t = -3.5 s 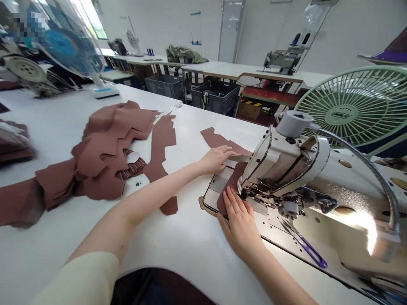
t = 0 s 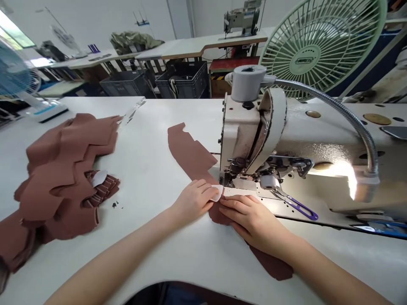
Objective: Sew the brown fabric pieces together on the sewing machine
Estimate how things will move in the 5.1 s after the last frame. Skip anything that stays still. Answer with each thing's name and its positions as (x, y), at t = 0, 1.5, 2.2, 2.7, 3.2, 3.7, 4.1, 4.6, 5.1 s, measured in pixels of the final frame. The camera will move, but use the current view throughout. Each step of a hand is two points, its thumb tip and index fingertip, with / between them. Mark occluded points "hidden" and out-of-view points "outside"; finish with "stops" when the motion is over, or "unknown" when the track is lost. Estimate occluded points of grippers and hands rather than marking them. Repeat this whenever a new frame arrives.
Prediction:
long brown fabric piece: (207, 176) (222, 187) (222, 189) (221, 188) (216, 186) (211, 181) (210, 176) (205, 147) (213, 146)
small white-backed fabric piece: (216, 192) (227, 183) (228, 183) (228, 183) (228, 181) (228, 184) (228, 182) hidden hidden
left hand: (211, 196)/(213, 198) (224, 187)/(229, 185) (223, 187)/(228, 187) (222, 186)/(223, 190) (221, 183)/(220, 191) (221, 187)/(221, 195) (223, 184)/(220, 192) (221, 178)/(218, 184) (221, 179)/(222, 181)
right hand: (231, 218)/(217, 208) (243, 204)/(228, 196) (239, 205)/(228, 198) (236, 207)/(226, 195) (226, 203)/(219, 204) (216, 217)/(213, 199) (204, 222)/(209, 196) (201, 213)/(206, 190) (205, 204)/(207, 188)

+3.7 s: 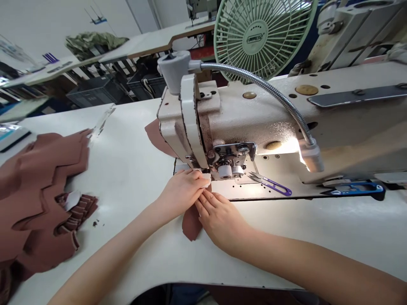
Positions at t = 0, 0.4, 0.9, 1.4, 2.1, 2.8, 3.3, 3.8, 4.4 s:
long brown fabric piece: (191, 180) (190, 175) (180, 146) (188, 143) (192, 151) (176, 276) (183, 297) (183, 297) hidden
long brown fabric piece: hidden hidden hidden hidden hidden hidden hidden (62, 212) (151, 193)
left hand: (198, 184)/(200, 191) (200, 181)/(199, 188) (199, 174)/(197, 181) (199, 175)/(202, 176) (183, 154)/(179, 138) outside/(196, 297) (28, 282)/(46, 254) (114, 236)/(125, 229) outside
right hand: (199, 214)/(194, 197) (187, 221)/(190, 195) (184, 213)/(187, 190) (187, 204)/(188, 187) (191, 200)/(186, 183) unknown

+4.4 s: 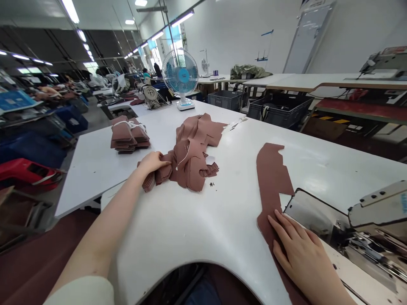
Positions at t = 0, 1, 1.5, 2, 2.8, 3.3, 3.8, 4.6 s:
long brown fabric piece: (272, 199) (301, 202) (306, 209) (311, 211) (322, 221) (329, 227) (329, 233) (331, 232)
small white-backed fabric piece: hidden (304, 223) (320, 239) (321, 240) (334, 239) (337, 238) (340, 241) (349, 240)
left hand: (172, 160)/(164, 159) (291, 229)/(296, 224) (312, 237)/(315, 241) (314, 238)/(320, 243) (327, 240)/(337, 243) (331, 234)/(337, 240) (326, 235)/(332, 241) (334, 239)/(333, 250)
right hand: (280, 238)/(270, 218) (330, 267)/(313, 249) (342, 272)/(321, 251) (339, 271)/(321, 252) (352, 269)/(336, 248) (353, 268)/(337, 248) (351, 277)/(332, 252) (348, 276)/(327, 259)

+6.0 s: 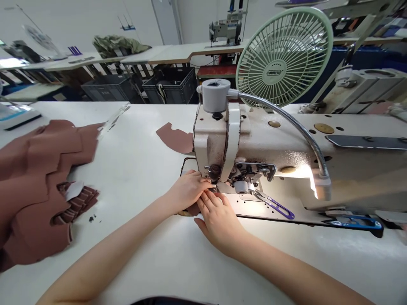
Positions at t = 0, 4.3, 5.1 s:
long brown fabric piece: hidden (40, 179) (178, 193)
left hand: (204, 187)/(208, 191) (81, 205)/(84, 209) outside

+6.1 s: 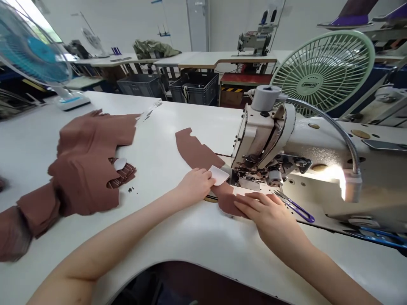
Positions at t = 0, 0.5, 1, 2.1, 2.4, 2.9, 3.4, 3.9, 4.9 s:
long brown fabric piece: (216, 180) (216, 172) (216, 173) (224, 177) (224, 178) (225, 180) (226, 180) (226, 181) (215, 167)
small white-backed fabric piece: (218, 175) (224, 188) (227, 186) (234, 182) stops
left hand: (205, 184)/(209, 186) (219, 189)/(224, 194) (220, 186)/(230, 188) (230, 184)/(235, 183) (229, 182)/(236, 182) (229, 184)/(234, 186) (229, 183)/(232, 185) (231, 180)/(228, 189) (229, 179)/(231, 188)
right hand: (260, 216)/(234, 204) (241, 211)/(228, 196) (239, 215)/(227, 196) (252, 203)/(236, 191) (251, 201)/(237, 189) (249, 209)/(236, 195) (250, 205)/(234, 192) (237, 196)/(228, 196) (225, 208)/(218, 192)

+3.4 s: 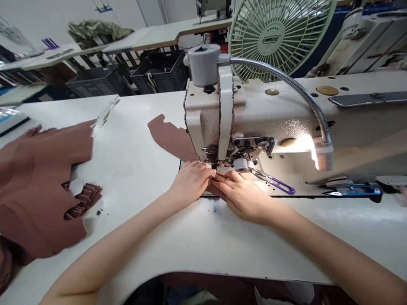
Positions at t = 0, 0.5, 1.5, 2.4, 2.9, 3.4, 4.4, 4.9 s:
long brown fabric piece: (203, 174) (203, 175) (189, 162) (193, 158) (194, 157) (190, 163) (245, 291) (232, 288)
left hand: (206, 176)/(211, 178) (207, 173)/(206, 184) (205, 173)/(209, 181) (201, 167)/(209, 170) (197, 163)/(204, 167) (185, 169)/(180, 166) outside/(196, 295) unknown
right hand: (230, 195)/(213, 185) (215, 191)/(207, 192) (205, 206)/(196, 191) (199, 198)/(198, 179) (199, 199)/(196, 180) (202, 199)/(200, 188) outside outside

